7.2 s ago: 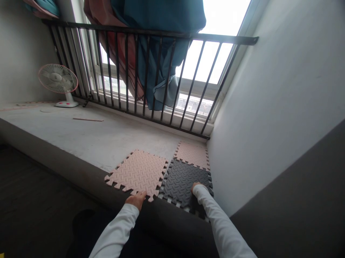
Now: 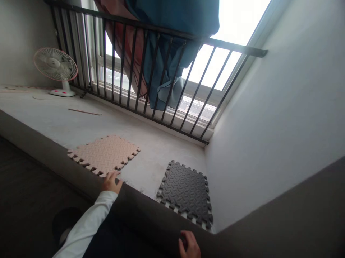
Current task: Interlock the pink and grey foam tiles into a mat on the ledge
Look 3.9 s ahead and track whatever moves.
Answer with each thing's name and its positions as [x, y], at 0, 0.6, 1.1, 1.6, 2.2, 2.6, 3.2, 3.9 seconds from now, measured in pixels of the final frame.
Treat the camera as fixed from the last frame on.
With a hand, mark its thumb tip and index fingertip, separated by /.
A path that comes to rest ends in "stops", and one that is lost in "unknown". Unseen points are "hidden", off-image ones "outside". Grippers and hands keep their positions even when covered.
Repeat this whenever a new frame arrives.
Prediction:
dark grey foam tile: [185, 191] [186, 189] [145, 143] [103, 155] [103, 155] [104, 154] [136, 172] [174, 194]
left hand: [121, 178]/[122, 173] [131, 203]/[133, 201] [130, 206]/[132, 205] unknown
right hand: [181, 238]/[178, 232] [189, 206]/[193, 204] [150, 161]/[157, 159] [134, 210]/[134, 203] [141, 204]/[142, 201] [119, 175]/[119, 171] unknown

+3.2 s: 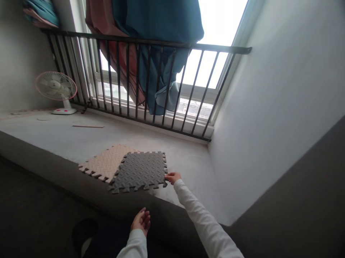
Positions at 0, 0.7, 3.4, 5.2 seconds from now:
dark grey foam tile: [147, 177] [185, 193] hidden [194, 185]
left hand: [145, 212]/[144, 209] [160, 212]/[157, 205] [150, 211]/[152, 206] [126, 191]/[123, 186]

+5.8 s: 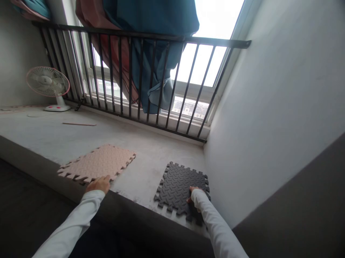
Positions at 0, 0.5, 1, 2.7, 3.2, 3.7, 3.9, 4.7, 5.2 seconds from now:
pink foam tile: [99, 163] [147, 178] [145, 173] [142, 173] stops
left hand: [109, 183]/[110, 180] [165, 204]/[169, 198] [158, 201]/[163, 194] [154, 204]/[160, 193] [156, 201]/[159, 194] [158, 198]/[160, 193] [157, 199]/[160, 193] [157, 202]/[159, 194] [139, 191]/[143, 186]
right hand: [189, 205]/[189, 187] [189, 204]/[190, 189] [189, 204]/[190, 189] [177, 198]/[179, 184] [154, 188]/[157, 182] [157, 176]/[164, 172] [159, 171]/[165, 166] [163, 166]/[168, 161] [176, 178]/[178, 171]

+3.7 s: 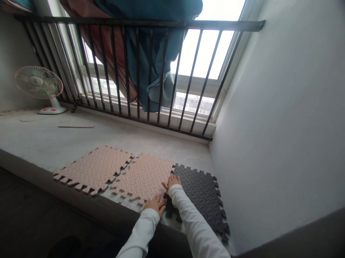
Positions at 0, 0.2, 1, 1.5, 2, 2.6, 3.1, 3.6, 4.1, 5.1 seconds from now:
pink foam tile: [96, 168] [96, 168] [96, 168] [96, 168] [139, 170] [191, 172] [189, 166] [195, 157] stops
left hand: [164, 207]/[166, 200] [164, 209]/[166, 201] [163, 212]/[165, 201] [143, 200]/[147, 193] unknown
right hand: [162, 181]/[169, 176] [164, 175]/[170, 168] [168, 169]/[172, 163] [182, 182]/[184, 173] [195, 215]/[191, 208] [197, 211]/[198, 199] [189, 187]/[195, 182] [194, 173]/[202, 170] [194, 174]/[203, 170] [176, 167]/[183, 164]

